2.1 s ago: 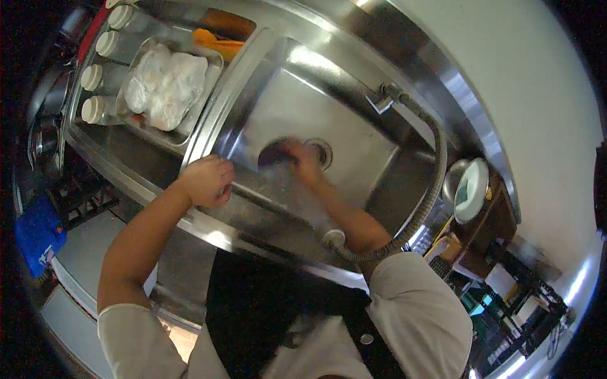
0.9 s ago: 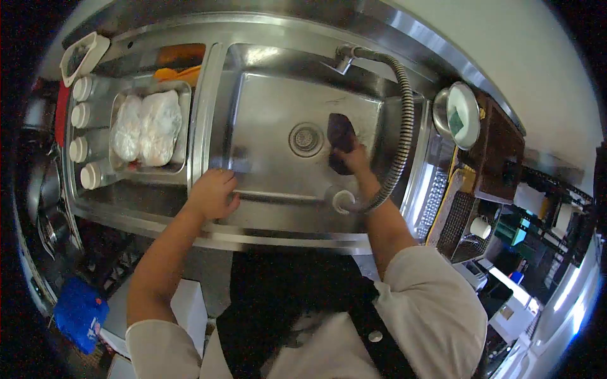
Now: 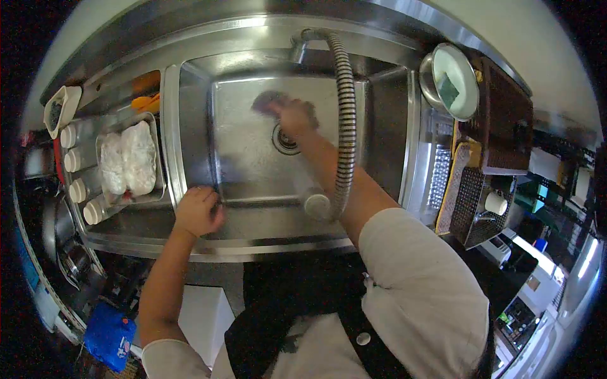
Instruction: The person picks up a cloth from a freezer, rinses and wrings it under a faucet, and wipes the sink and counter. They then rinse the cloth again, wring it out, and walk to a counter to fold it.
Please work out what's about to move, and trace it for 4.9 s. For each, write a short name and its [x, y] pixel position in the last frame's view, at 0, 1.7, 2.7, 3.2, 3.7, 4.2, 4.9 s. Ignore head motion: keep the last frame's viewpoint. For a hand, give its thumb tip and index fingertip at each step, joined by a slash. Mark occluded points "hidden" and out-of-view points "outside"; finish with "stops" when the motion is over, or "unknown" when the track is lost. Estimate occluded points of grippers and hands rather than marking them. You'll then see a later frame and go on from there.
purple cloth: [275, 104] [277, 220] [229, 142] [206, 99] [195, 99] [223, 174] [333, 229]
left hand: [219, 206]/[214, 199] [215, 206]/[211, 200] [217, 214]/[211, 194] [199, 212]/[193, 175] [196, 213]/[188, 175] [210, 214]/[201, 178] [269, 200]/[269, 186]
right hand: [284, 114]/[272, 104] [271, 207]/[273, 204] [196, 200]/[196, 193] [207, 99]/[213, 92] [191, 106]/[195, 92] [205, 171]/[204, 164] [329, 222]/[333, 203]

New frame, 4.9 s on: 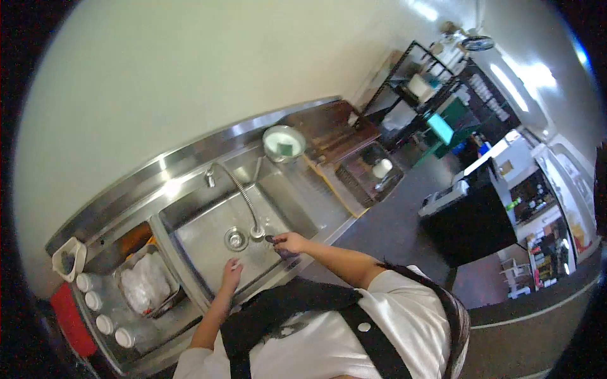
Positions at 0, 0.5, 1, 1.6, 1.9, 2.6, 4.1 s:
purple cloth: [283, 249] [248, 253] [245, 253] [249, 259] [253, 253] [234, 252] [246, 248]
left hand: [242, 262]/[238, 258] [243, 241]/[246, 245] [239, 241]/[239, 244] [247, 247]/[248, 250] [247, 242]/[246, 245] [216, 249]/[224, 242] [238, 248]/[234, 246]
right hand: [276, 245]/[272, 238] [335, 238]/[331, 241] [490, 215]/[480, 207] [542, 282]/[548, 279] [501, 213]/[503, 197] [245, 243]/[243, 238] [255, 234]/[255, 232]

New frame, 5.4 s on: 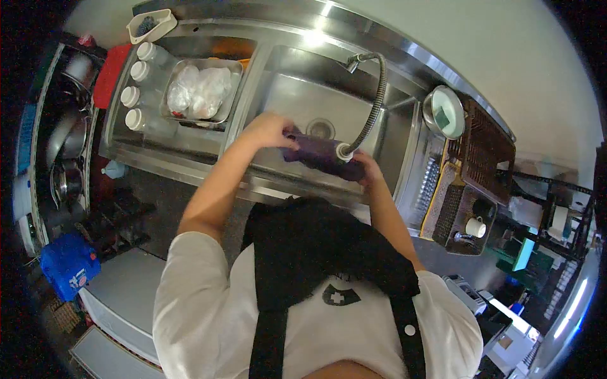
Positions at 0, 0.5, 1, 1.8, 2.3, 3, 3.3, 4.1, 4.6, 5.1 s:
purple cloth: [321, 155] [318, 159] [303, 141] [324, 143] [330, 148] [329, 162] [313, 153] [295, 117] [316, 150] [334, 178]
left hand: [295, 143]/[289, 131] [289, 152]/[289, 148] [303, 161]/[309, 130] [310, 126]/[325, 131] [339, 135]/[340, 128] [339, 150]/[339, 143] [323, 142]/[318, 138] [282, 90]/[289, 98] [316, 137]/[311, 137] [291, 160]/[291, 156]
right hand: [350, 155]/[344, 149] [360, 180]/[356, 170] [326, 148]/[319, 147] [332, 153]/[338, 144] [351, 87]/[355, 70] [351, 64]/[351, 65] [359, 91]/[352, 87] [319, 102]/[319, 100] [259, 144]/[263, 138] [251, 151]/[254, 149]

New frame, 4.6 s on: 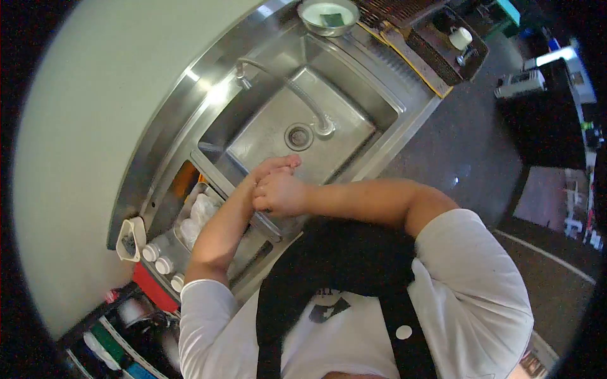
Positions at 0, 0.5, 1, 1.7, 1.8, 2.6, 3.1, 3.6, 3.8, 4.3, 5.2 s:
purple cloth: [301, 160] [336, 155] [366, 152] [468, 192] [467, 205] [452, 273] [488, 257] [515, 218] [519, 193] [507, 107] [500, 120]
left hand: [290, 153]/[288, 157] [307, 180]/[303, 177] [269, 87]/[242, 86] [257, 76]/[269, 80] [257, 76]/[266, 78] [285, 153]/[280, 161] [422, 168]/[408, 152] [440, 75]/[430, 66] [432, 61]/[418, 59] [446, 71]/[436, 66] [452, 203]/[444, 206]
right hand: [268, 208]/[265, 202] [277, 213]/[277, 208] [383, 137]/[380, 138] [481, 188]/[480, 187] [478, 203]/[478, 200] [465, 268]/[464, 267] [497, 259]/[496, 257] [521, 220]/[520, 217] [526, 191]/[526, 189] [507, 95]/[507, 94] [493, 106]/[492, 103]

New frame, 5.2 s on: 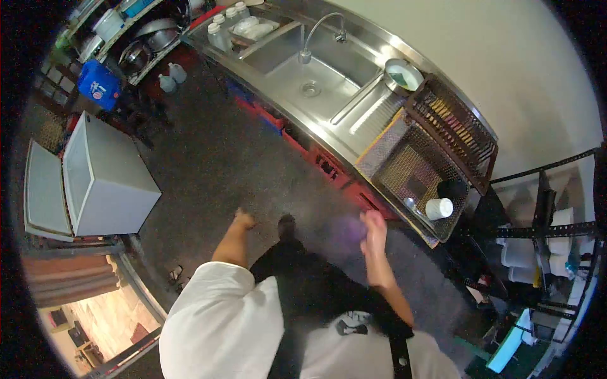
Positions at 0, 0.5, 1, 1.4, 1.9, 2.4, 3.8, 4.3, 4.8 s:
purple cloth: [349, 232] [324, 135] [267, 90] [221, 60] [196, 44] [178, 35] [236, 45] [279, 25] [283, 10]
left hand: [253, 225]/[250, 219] [178, 234]/[178, 232] [205, 198]/[207, 196] [198, 216]/[198, 217] [153, 156]/[154, 155] [155, 121]/[157, 123] [229, 33]/[232, 37] [241, 37]/[243, 39] [241, 39]/[243, 41]
right hand: [364, 214]/[367, 212] [329, 142]/[320, 124] [270, 94]/[264, 84] [220, 63]/[219, 54] [195, 47]/[194, 41] [177, 35]/[179, 32] [232, 51]/[242, 42] [278, 28]/[285, 22] [288, 11]/[291, 8]

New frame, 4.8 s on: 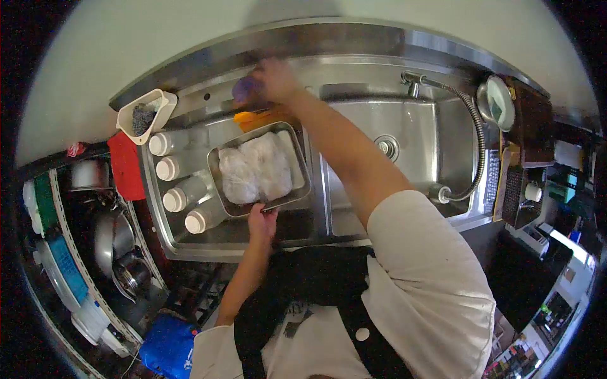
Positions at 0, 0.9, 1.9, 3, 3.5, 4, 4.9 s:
purple cloth: [248, 90] [382, 60] [319, 229] hidden [380, 340] [475, 332] [494, 338]
left hand: [261, 201]/[263, 197] [247, 229]/[250, 221] [253, 267]/[255, 260] [357, 289]/[356, 284] [427, 324]/[433, 319] [478, 330]/[480, 328] [497, 334]/[499, 332]
right hand: [260, 86]/[253, 73] [380, 65]/[393, 58] [323, 231]/[319, 223] [355, 343]/[355, 341] [387, 339]/[389, 337] [470, 337]/[473, 337] [494, 339]/[497, 337]

